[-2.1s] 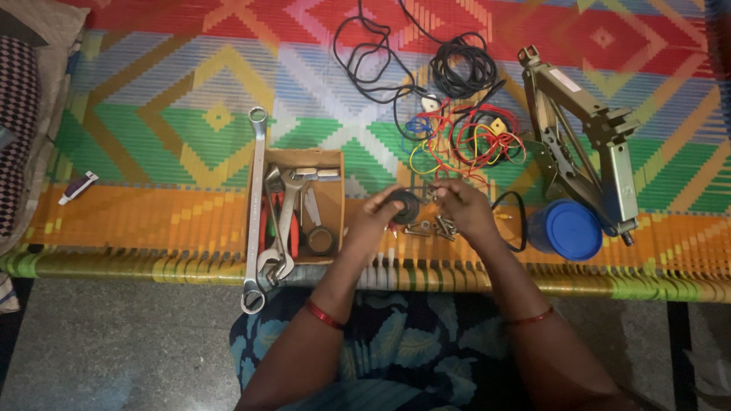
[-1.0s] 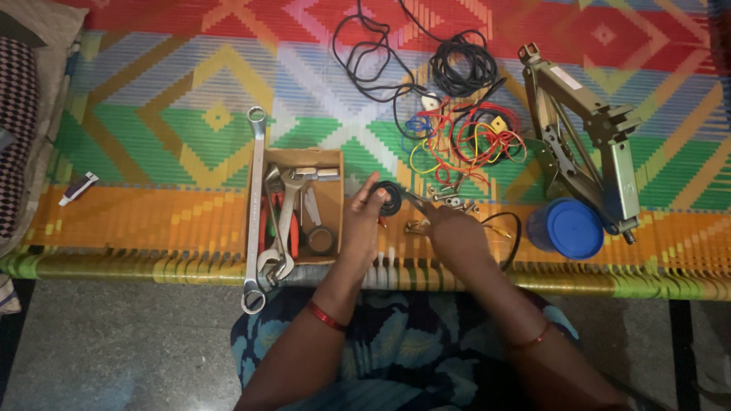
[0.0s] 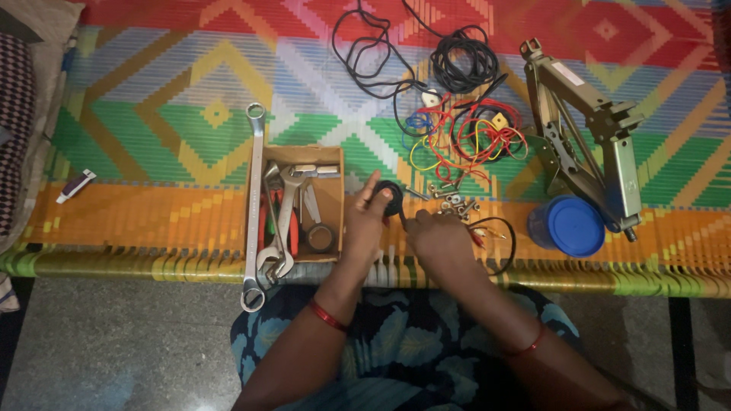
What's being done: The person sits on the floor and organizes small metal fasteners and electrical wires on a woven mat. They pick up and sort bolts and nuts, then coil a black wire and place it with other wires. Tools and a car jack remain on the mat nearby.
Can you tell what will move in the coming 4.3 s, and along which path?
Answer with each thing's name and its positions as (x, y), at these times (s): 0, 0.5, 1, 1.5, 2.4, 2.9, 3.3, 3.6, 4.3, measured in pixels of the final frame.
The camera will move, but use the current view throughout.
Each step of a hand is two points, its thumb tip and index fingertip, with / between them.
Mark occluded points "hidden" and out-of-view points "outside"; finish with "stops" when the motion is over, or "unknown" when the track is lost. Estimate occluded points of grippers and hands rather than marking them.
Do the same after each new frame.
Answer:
flat black cable with RCA plugs: (389, 198) (407, 208) (414, 237) (425, 243) (424, 245) (424, 235) (419, 217) (421, 217) (419, 226)
left hand: (387, 193)/(379, 172) (403, 199)/(414, 187) (416, 220)/(427, 225) (423, 236)/(427, 228) (426, 247)/(435, 211) (417, 229)/(426, 194) (411, 214)/(412, 187) (416, 219)/(414, 188) (417, 224)/(413, 184)
right hand: (419, 240)/(416, 235) (402, 236)/(406, 219) (410, 226)/(410, 215) (415, 215)/(427, 206) (426, 226)/(425, 225) (432, 209)/(424, 212) (421, 218)/(415, 196) (420, 218)/(418, 196) (416, 212)/(421, 210)

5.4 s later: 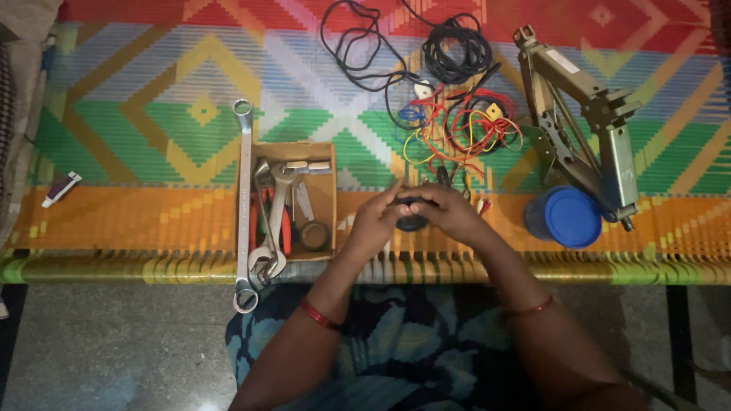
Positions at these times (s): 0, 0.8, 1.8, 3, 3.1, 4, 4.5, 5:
flat black cable with RCA plugs: (411, 213) (410, 204) (413, 216) (408, 209) (409, 209) (403, 206) (390, 194) (399, 198)
left hand: (406, 207)/(402, 178) (400, 200)/(403, 184) (416, 214)/(403, 218) (408, 209)/(412, 202) (407, 208)/(411, 201) (400, 203)/(404, 197) (388, 194)/(388, 177) (395, 196)/(394, 178)
right hand: (411, 208)/(403, 196) (422, 198)/(412, 178) (414, 213)/(398, 188) (421, 199)/(414, 183) (418, 205)/(412, 185) (457, 181)/(445, 176) (428, 205)/(421, 190) (412, 199)/(411, 181)

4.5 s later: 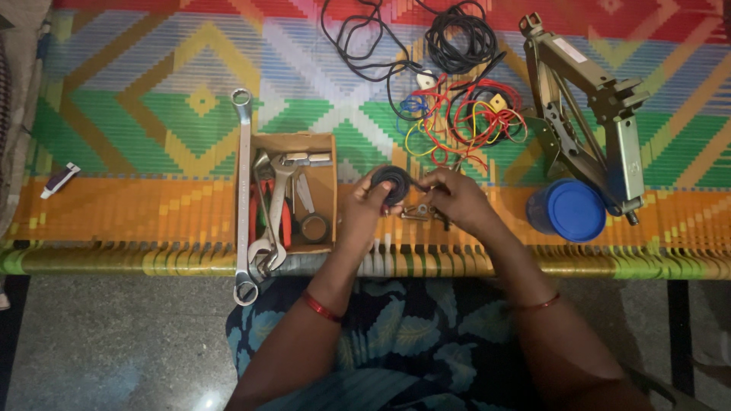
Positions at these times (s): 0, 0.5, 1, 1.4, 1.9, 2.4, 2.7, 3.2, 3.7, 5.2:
flat black cable with RCA plugs: (391, 185) (399, 189) (403, 191) (403, 204) (407, 206) (403, 205) (403, 202) (402, 202) (390, 181) (381, 181)
left hand: (388, 185)/(389, 168) (396, 188)/(394, 169) (398, 189)/(402, 181) (383, 178)/(398, 175) (404, 202)/(400, 171) (406, 206)/(407, 187) (408, 202)/(408, 200) (405, 201)/(409, 203) (378, 176)/(386, 177) (367, 172)/(382, 174)
right hand: (429, 196)/(421, 181) (412, 190)/(411, 172) (414, 189)/(409, 171) (413, 200)/(401, 182) (414, 211)/(400, 179) (414, 209)/(394, 176) (413, 201)/(399, 173) (412, 199)/(396, 173) (452, 171)/(450, 143) (603, 201)/(588, 183)

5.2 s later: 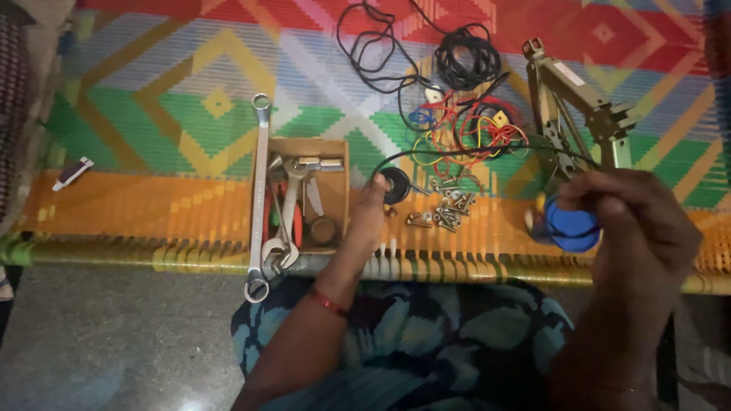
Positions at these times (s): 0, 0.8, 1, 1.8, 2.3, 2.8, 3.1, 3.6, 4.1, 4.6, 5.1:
flat black cable with RCA plugs: (394, 185) (392, 188) (394, 191) (417, 205) (417, 203) (415, 206) (416, 204) (406, 191) (408, 199) (411, 197) (416, 193)
left hand: (377, 179)/(390, 182) (383, 177)/(393, 185) (388, 180)/(396, 187) (419, 198)/(424, 193) (421, 209)/(414, 197) (419, 213)/(417, 202) (416, 209)/(411, 195) (407, 196)/(400, 183) (411, 196)/(409, 192) (411, 194)/(412, 190) (413, 203)/(419, 196)
right hand: (606, 201)/(592, 186) (476, 270)/(465, 257) (445, 291)/(442, 278) (427, 202)/(421, 190) (425, 199)/(420, 183) (422, 203)/(415, 189) (422, 199)/(416, 186) (430, 185)/(428, 167) (440, 178)/(430, 176) (421, 190)/(417, 173) (428, 184)/(423, 170)

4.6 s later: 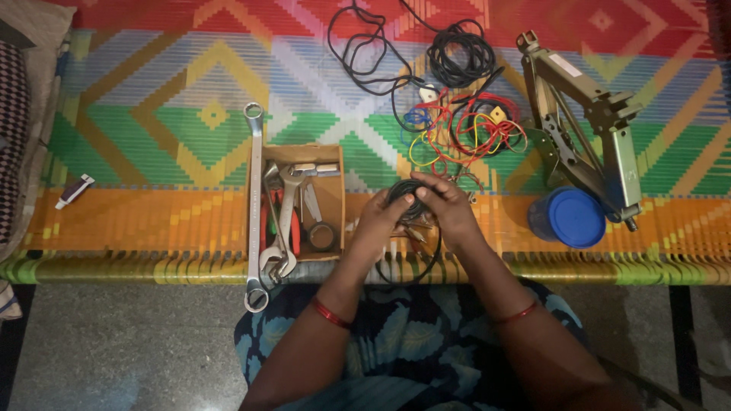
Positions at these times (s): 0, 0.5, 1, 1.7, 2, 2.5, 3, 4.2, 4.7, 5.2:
flat black cable with RCA plugs: (409, 200) (413, 196) (411, 201) (379, 185) (382, 194) (388, 188) (400, 194) (414, 224) (414, 229) (408, 221)
left hand: (408, 197)/(410, 193) (411, 206)/(416, 199) (404, 195)/(414, 198) (380, 183)/(382, 183) (395, 189)/(381, 199) (396, 190)/(388, 188) (401, 194)/(406, 188) (435, 239)/(428, 238) (433, 241)/(434, 234) (418, 233)/(418, 225)
right hand: (418, 192)/(414, 176) (425, 187)/(420, 173) (440, 178)/(434, 173) (423, 200)/(422, 192) (401, 233)/(397, 224) (400, 244)/(400, 239) (418, 240)/(421, 231) (421, 207)/(420, 210) (417, 219)/(424, 201) (426, 219)/(421, 206)

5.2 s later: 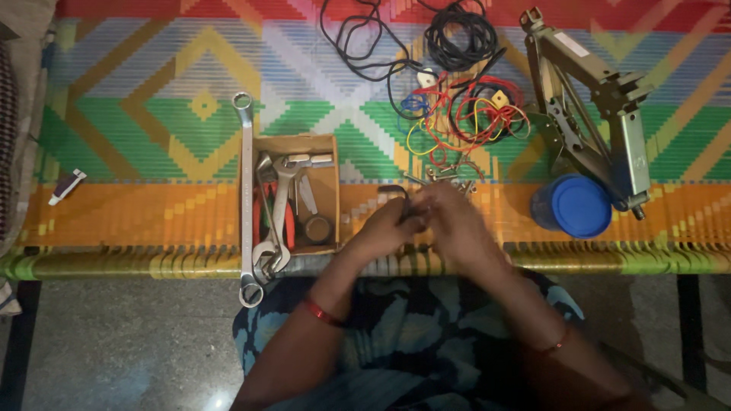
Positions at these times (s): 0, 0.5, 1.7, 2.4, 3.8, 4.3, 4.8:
flat black cable with RCA plugs: (409, 212) (426, 225) (420, 207) (420, 203) (417, 195) stops
left hand: (420, 225)/(420, 215) (422, 230)/(429, 219) (425, 212)/(427, 204) (417, 208)/(420, 182) (409, 215)/(410, 164) (410, 204)/(410, 165) (409, 194)/(412, 169)
right hand: (427, 211)/(422, 198) (538, 162)/(523, 157) (430, 207)/(420, 179) (427, 207)/(422, 174) (434, 187)/(424, 171) (429, 203)/(418, 178) (431, 196)/(422, 184)

